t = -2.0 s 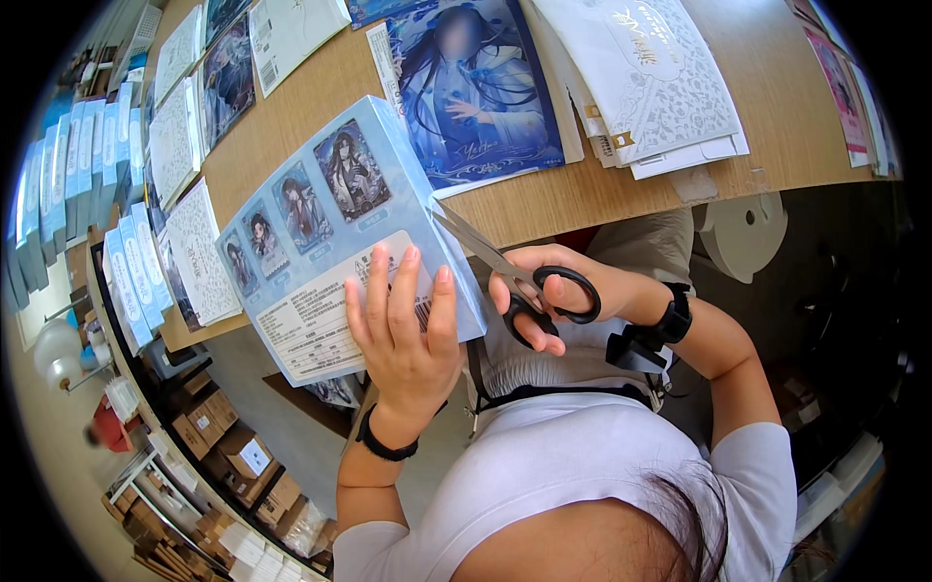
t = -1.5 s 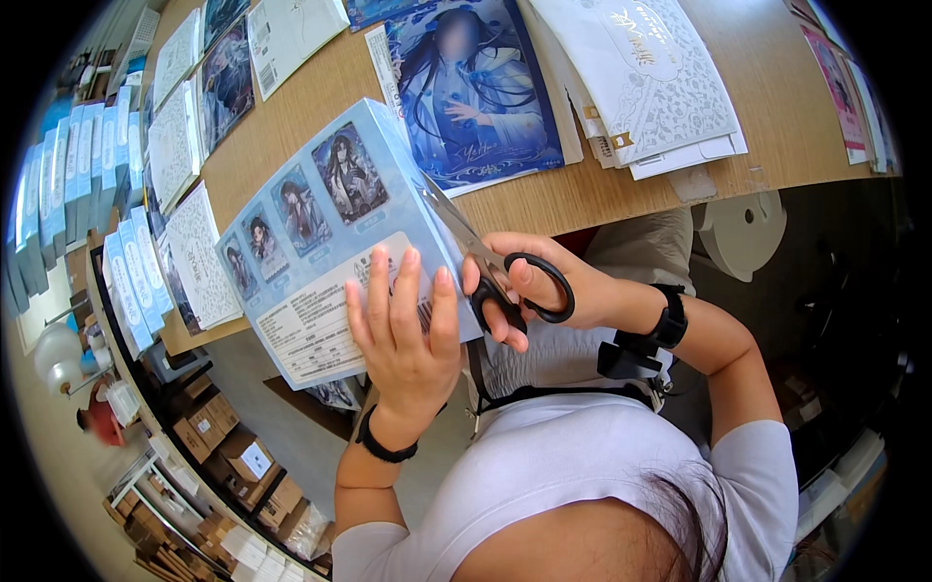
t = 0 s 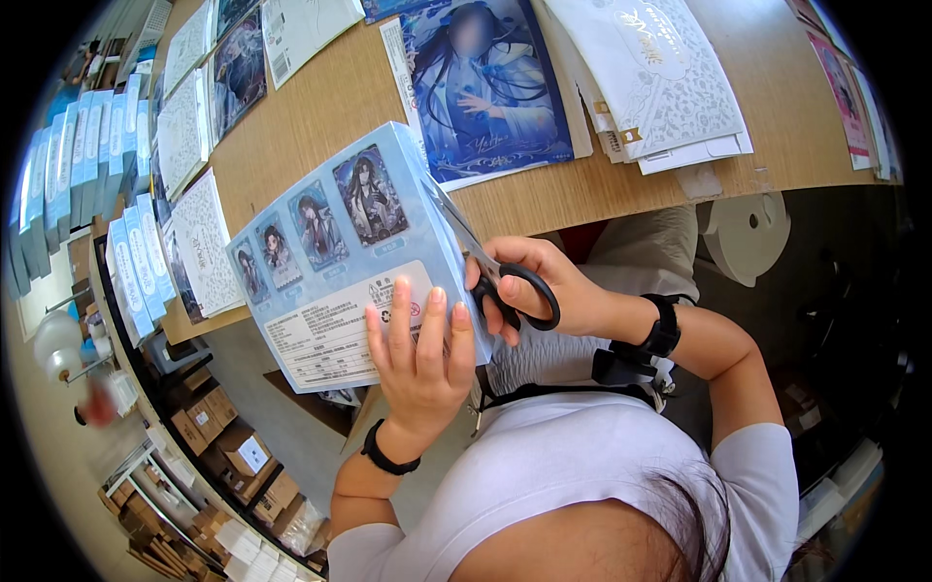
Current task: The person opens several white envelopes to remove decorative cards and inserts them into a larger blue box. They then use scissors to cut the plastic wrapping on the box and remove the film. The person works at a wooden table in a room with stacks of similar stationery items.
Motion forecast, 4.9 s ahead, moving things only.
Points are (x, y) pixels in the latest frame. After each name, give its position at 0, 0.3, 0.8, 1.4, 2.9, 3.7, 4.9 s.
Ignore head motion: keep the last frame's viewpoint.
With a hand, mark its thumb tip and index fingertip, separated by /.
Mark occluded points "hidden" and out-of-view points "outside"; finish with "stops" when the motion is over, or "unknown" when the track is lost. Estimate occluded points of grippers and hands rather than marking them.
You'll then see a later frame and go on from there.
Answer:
light blue illustrated card box: (357, 266) (361, 270) (361, 281) (360, 291) (368, 299) (354, 311) (607, 364)
black-handled scissors: (492, 274) (487, 255) (494, 258) (504, 278) (697, 283) (756, 231) (767, 243)
right hand: (494, 280)/(475, 293) (483, 254)/(469, 278) (493, 250)/(476, 282) (507, 284)/(489, 300) (714, 300)/(703, 261) (764, 245)/(766, 238) (692, 335)/(710, 319)

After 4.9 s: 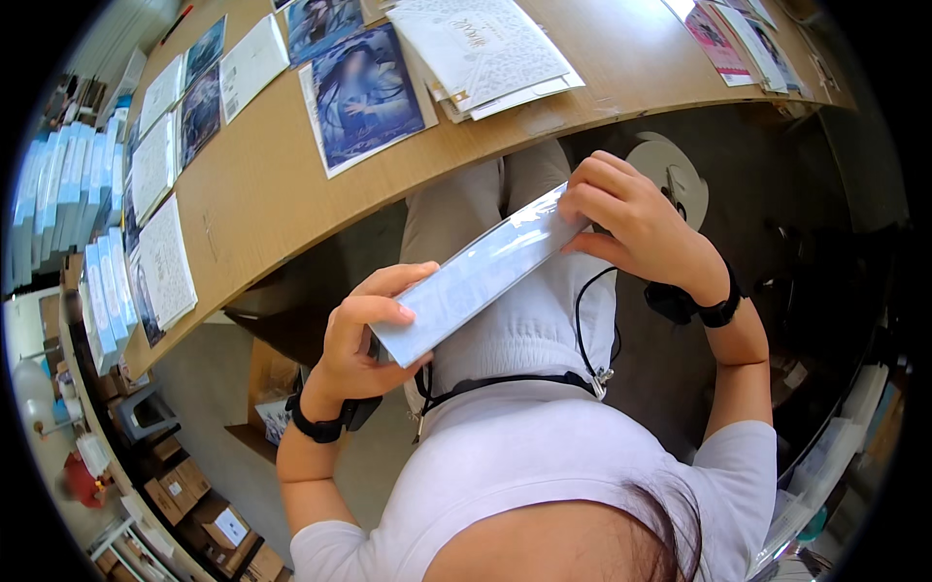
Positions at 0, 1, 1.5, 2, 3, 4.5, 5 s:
light blue illustrated card box: (481, 276) (530, 239) (547, 217) (548, 192) (525, 185) (453, 216) (450, 226)
clear plastic wrapping film: (517, 244) (496, 247) (522, 249) (535, 215) (520, 192) (567, 121) (543, 145)
left hand: (432, 360)/(412, 316) (495, 316)/(501, 230) (514, 329)/(481, 262) (519, 314)/(468, 252) (492, 273)/(469, 251) (354, 289)/(317, 271) (361, 300)/(323, 283)
right hand: (575, 250)/(576, 216) (535, 274)/(527, 225) (542, 268)/(544, 264) (519, 298)/(529, 249) (493, 273)/(514, 253) (619, 117)/(616, 92) (548, 193)/(572, 181)

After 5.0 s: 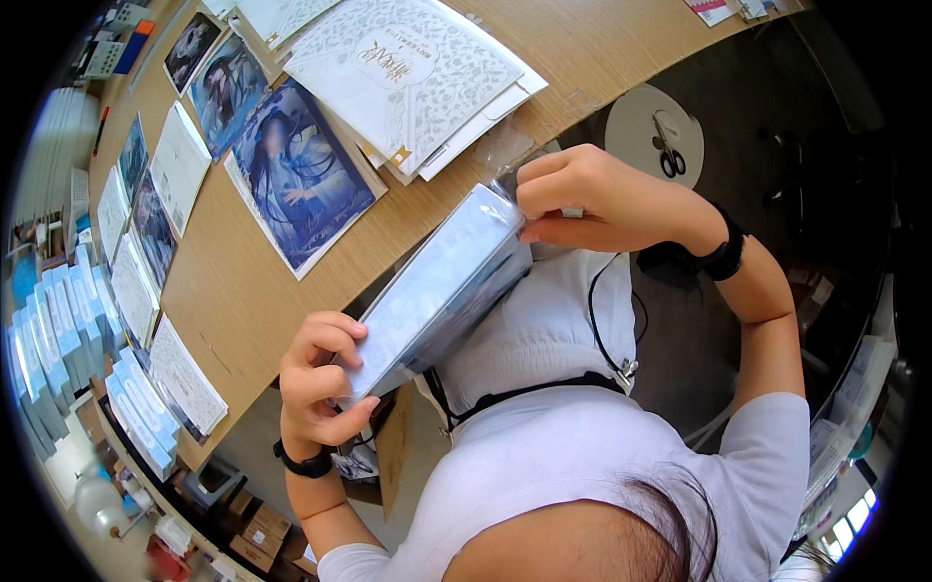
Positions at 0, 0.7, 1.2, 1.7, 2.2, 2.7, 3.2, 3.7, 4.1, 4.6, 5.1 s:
light blue illustrated card box: (437, 294) (417, 362) (381, 408) (384, 399) (382, 398) (366, 403) (367, 403) (400, 388) (443, 345) (412, 318) (313, 351)
clear plastic wrapping film: (513, 180) (484, 295) (380, 365) (397, 318) (400, 345) (400, 372) (377, 398) (461, 259) (568, 200) (626, 205) hidden
left hand: (374, 400)/(334, 397) (331, 404)/(310, 390) (396, 422)/(367, 405) (396, 435)/(395, 429) (403, 437)/(408, 428) (329, 464)/(302, 429) (347, 470)/(308, 428) (362, 481)/(322, 425) (364, 412)/(375, 342) (323, 384)/(313, 319) (233, 427)/(202, 296)
right hand: (533, 237)/(557, 216) (483, 270)/(520, 265) (389, 344)/(416, 332) (410, 293)/(435, 281) (443, 390)/(374, 333) (423, 382)/(416, 378) (429, 399)/(424, 401) (524, 199)/(501, 207) (679, 122)/(674, 116) (662, 182)/(660, 183) (587, 268)/(536, 157)

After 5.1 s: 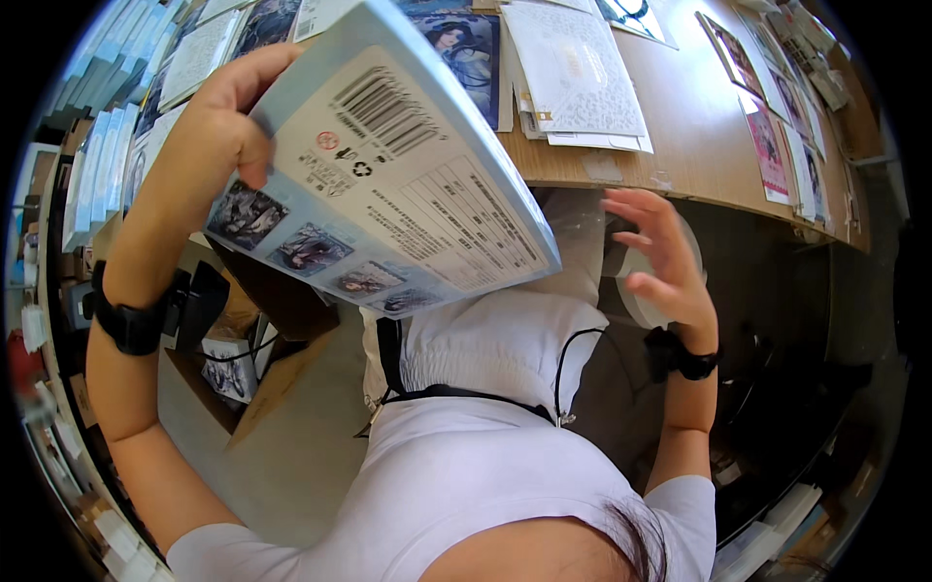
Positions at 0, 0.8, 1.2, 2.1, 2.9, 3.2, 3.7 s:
light blue illustrated card box: (382, 182) (400, 63) (375, 41) (333, 182) (358, 196) (357, 212) (375, 221)
left hand: (248, 175)/(327, 66) (193, 324)/(196, 230) (293, 230)/(329, 152) (205, 255)/(253, 207) (246, 247)/(281, 210) (215, 286)/(274, 225) (232, 280)/(238, 244)
right hand: (621, 282)/(625, 192) (500, 235)/(469, 146) (415, 232)/(405, 148) (552, 147)/(510, 136) (518, 178)/(492, 170) (530, 180)/(498, 178) (546, 186)/(509, 178)

